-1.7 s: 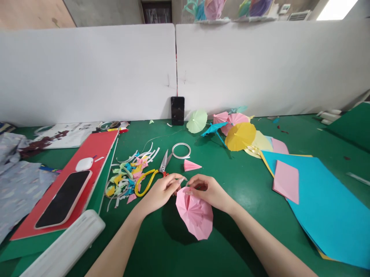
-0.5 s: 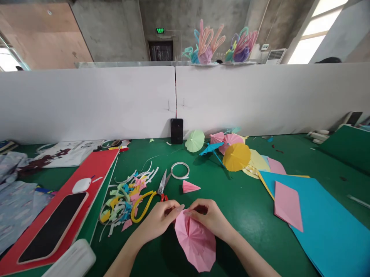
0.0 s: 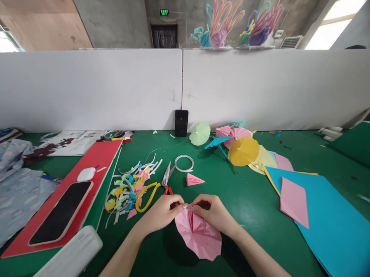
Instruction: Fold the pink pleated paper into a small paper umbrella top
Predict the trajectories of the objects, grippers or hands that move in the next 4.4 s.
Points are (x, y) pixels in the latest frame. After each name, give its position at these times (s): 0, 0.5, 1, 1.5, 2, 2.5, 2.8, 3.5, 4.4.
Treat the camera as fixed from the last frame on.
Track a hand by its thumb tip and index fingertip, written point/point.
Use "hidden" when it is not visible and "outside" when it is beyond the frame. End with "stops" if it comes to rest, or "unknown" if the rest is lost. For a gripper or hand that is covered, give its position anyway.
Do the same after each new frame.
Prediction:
pink pleated paper circle: (198, 232) (199, 232) (198, 234) (199, 234) (195, 230) (189, 210) (187, 201) (183, 233) (183, 232)
left hand: (185, 205)/(184, 214) (185, 205)/(184, 214) (184, 205)/(184, 214) (184, 206)/(185, 214) (182, 202)/(184, 208) (175, 188)/(175, 192) (172, 183)/(172, 186) (187, 205)/(189, 193) (182, 197)/(180, 207)
right hand: (191, 207)/(191, 210) (192, 208)/(191, 210) (192, 209)/(190, 211) (192, 207)/(191, 210) (194, 203)/(191, 199) (200, 194)/(199, 187) (204, 189)/(204, 180) (193, 209)/(190, 209) (195, 200)/(195, 212)

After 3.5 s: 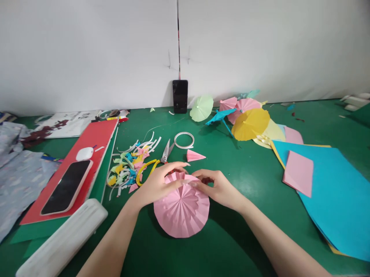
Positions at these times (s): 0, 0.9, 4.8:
left hand: (185, 179)/(188, 168) (180, 171)/(178, 181) unknown
right hand: (191, 182)/(188, 183) (193, 174)/(193, 185) (185, 195)/(182, 190)

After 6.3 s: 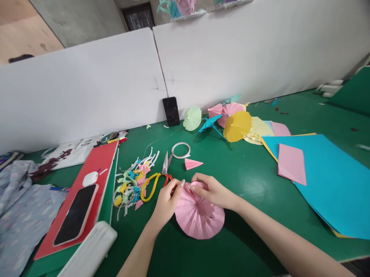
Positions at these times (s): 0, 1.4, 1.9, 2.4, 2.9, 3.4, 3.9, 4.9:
pink pleated paper circle: (198, 211) (200, 212) (200, 212) (200, 213) (200, 213) (199, 219) (199, 216) (191, 210)
left hand: (184, 184)/(183, 192) (185, 191)/(183, 181) (184, 194)/(184, 181) (188, 195)/(188, 182) (187, 194)/(187, 180) (188, 194)/(188, 181) (190, 202)/(192, 181) (181, 188)/(180, 176)
right hand: (189, 187)/(194, 190) (191, 185)/(195, 191) (190, 184)/(192, 188) (189, 185)/(190, 189) (190, 186)/(188, 189) (189, 189)/(184, 188) (192, 193)/(187, 193) (190, 186)/(190, 188)

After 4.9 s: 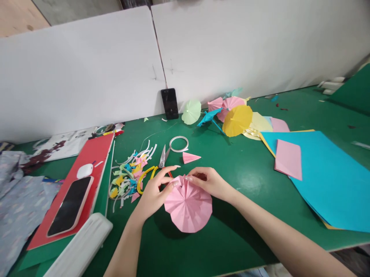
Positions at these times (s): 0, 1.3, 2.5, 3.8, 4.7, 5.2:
pink pleated paper circle: (188, 203) (181, 201) (185, 216) (189, 213) (193, 216) (195, 212)
left hand: (177, 181)/(177, 169) (174, 178)/(174, 180) (183, 185)/(182, 192) (181, 187)/(174, 193) (186, 191)/(182, 198) (187, 194)/(183, 199)
right hand: (187, 179)/(186, 182) (189, 182)/(191, 189) (185, 192)/(191, 197) (189, 188)/(188, 192) (188, 190)/(187, 195) (190, 188)/(188, 194)

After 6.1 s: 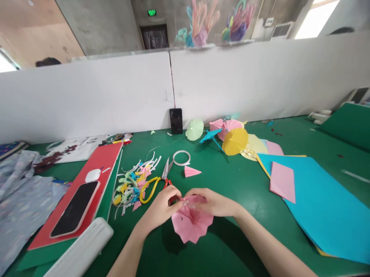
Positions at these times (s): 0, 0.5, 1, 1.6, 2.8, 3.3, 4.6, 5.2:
pink pleated paper circle: (192, 219) (182, 193) (191, 187) (187, 188) (175, 178) (175, 190) (178, 200) (183, 205)
left hand: (183, 200)/(182, 203) (175, 176)/(170, 183) (183, 181)/(181, 185) (178, 184)/(178, 186) (143, 157)/(146, 156) (164, 167)/(171, 171) (167, 179)/(176, 177) (169, 188)/(171, 185)
right hand: (190, 204)/(183, 203) (191, 172)/(184, 174) (193, 174)/(191, 183) (187, 180)/(183, 188) (191, 157)/(186, 166) (186, 167)/(178, 173) (187, 175)/(177, 186) (189, 175)/(184, 186)

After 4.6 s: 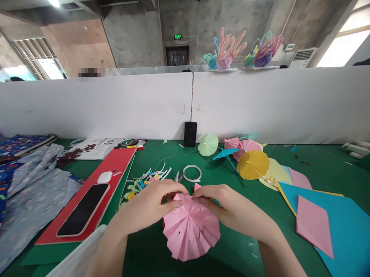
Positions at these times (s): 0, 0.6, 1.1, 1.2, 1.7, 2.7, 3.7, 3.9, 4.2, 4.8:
pink pleated paper circle: (191, 226) (197, 234) (197, 229) (198, 229) (199, 242) (195, 244) (192, 241) (193, 244) stops
left hand: (181, 199)/(190, 198) (184, 210)/(184, 206) (185, 210)/(187, 200) (185, 213)/(185, 207) (180, 211)/(186, 210) (183, 214)/(178, 220) (180, 212)/(170, 219) (181, 213)/(171, 221) (184, 210)/(177, 215) (181, 212)/(176, 222)
right hand: (203, 198)/(191, 208) (205, 199)/(199, 211) (209, 197)/(203, 209) (208, 197)/(202, 209) (202, 201)/(195, 213) (200, 206)/(181, 211) (200, 205)/(189, 217) (198, 210)/(185, 222) (196, 211)/(182, 222) (199, 210)/(189, 222)

